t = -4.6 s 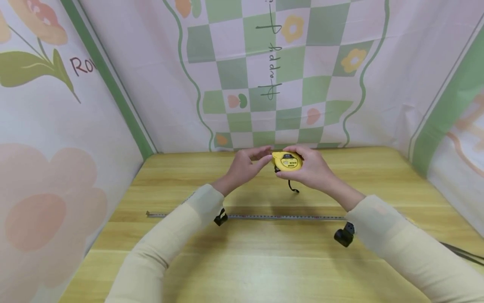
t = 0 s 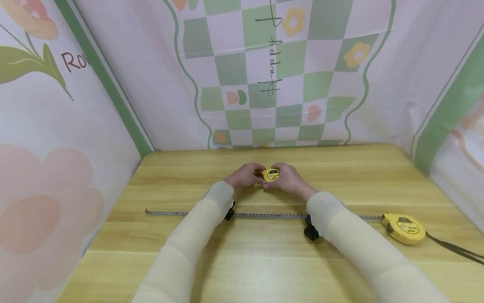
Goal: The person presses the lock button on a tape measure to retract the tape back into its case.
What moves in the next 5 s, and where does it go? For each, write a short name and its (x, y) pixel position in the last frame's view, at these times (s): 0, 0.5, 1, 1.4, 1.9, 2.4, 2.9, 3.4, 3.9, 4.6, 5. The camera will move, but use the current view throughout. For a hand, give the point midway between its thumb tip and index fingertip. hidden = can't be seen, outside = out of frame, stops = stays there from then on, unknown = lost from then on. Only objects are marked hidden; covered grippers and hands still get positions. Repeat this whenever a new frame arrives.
left hand: (276, 176) (276, 176) (275, 175) (277, 174) (274, 170) (261, 164) (232, 163) (196, 175) (165, 195) (158, 212) (159, 213)
right hand: (278, 176) (278, 175) (278, 175) (279, 175) (283, 170) (297, 165) (324, 163) (360, 173) (395, 190) (405, 218) (402, 225)

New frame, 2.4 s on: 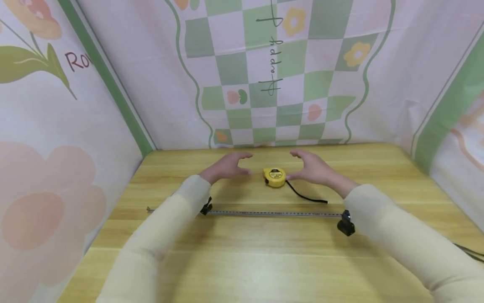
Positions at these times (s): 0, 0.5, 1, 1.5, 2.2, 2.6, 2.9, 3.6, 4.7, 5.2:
large yellow tape measure: (402, 225) (402, 225) (402, 225) (402, 225) (402, 225) (401, 224) (401, 224) (400, 224) (404, 213) (408, 202)
left hand: (262, 163) (233, 162) (197, 174) (167, 193) (160, 210) (161, 211) (161, 212) (160, 213) (162, 204) (162, 194)
right hand: (298, 164) (324, 162) (360, 172) (394, 188) (404, 216) (401, 224) (401, 226) (401, 227) (403, 217) (410, 206)

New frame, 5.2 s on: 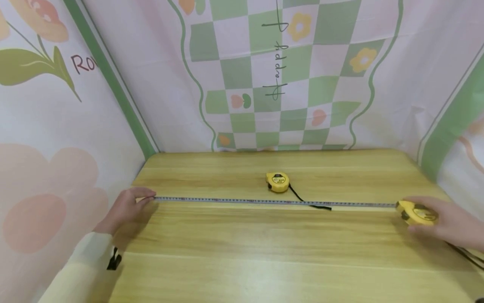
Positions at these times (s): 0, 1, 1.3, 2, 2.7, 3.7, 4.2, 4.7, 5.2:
large yellow tape measure: (417, 214) (427, 192) (425, 183) (423, 172) (419, 169) (416, 168) (410, 169) (407, 169) (406, 168)
left hand: (164, 197) (161, 176) (160, 173) (159, 168) (159, 167) (163, 166) (167, 165) (170, 164) (172, 164)
right hand: (416, 215) (423, 187) (419, 181) (419, 180) (417, 184) (414, 168) (411, 169) (408, 169) (406, 167)

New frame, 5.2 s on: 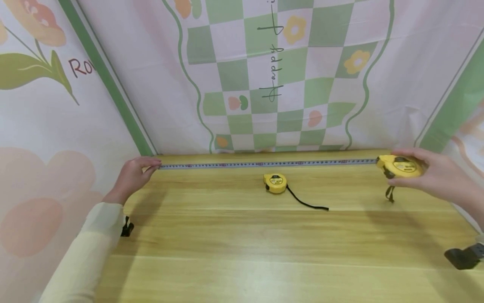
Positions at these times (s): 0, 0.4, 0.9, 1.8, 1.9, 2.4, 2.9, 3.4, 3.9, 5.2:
large yellow tape measure: (399, 167) (396, 165) (396, 164) (394, 165) (394, 165) (391, 164) (390, 166) (389, 167) (386, 167) (378, 166)
left hand: (170, 166) (173, 165) (178, 165) (186, 163) (187, 163) (191, 163) (196, 163) (199, 163) (202, 162) (206, 162)
right hand: (400, 166) (398, 165) (398, 164) (395, 164) (394, 164) (394, 164) (392, 166) (390, 166) (388, 166) (379, 165)

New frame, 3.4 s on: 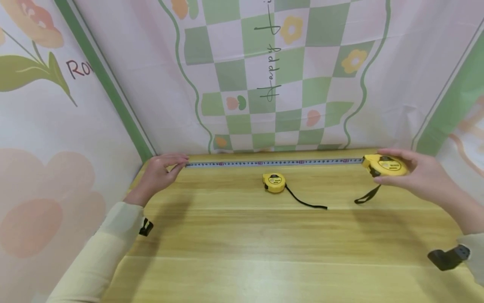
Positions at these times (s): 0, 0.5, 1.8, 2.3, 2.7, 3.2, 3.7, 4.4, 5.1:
large yellow tape measure: (386, 166) (383, 166) (374, 165) (372, 165) (369, 164) (366, 164) (364, 164) (358, 165) (351, 165)
left hand: (198, 163) (200, 163) (204, 162) (209, 162) (212, 162) (218, 162) (224, 163) (231, 164) (236, 163)
right hand: (387, 165) (385, 165) (377, 165) (374, 165) (371, 164) (369, 164) (366, 164) (358, 165) (350, 165)

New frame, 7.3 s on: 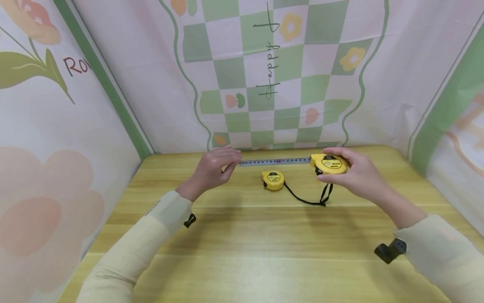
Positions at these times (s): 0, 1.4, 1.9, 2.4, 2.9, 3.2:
large yellow tape measure: (330, 164) (317, 166) (312, 166) (308, 167) (302, 167) (300, 168)
left hand: (251, 161) (262, 161) (265, 161) (268, 161) (273, 162) (277, 163)
right hand: (330, 164) (318, 165) (313, 165) (308, 166) (302, 166) (300, 166)

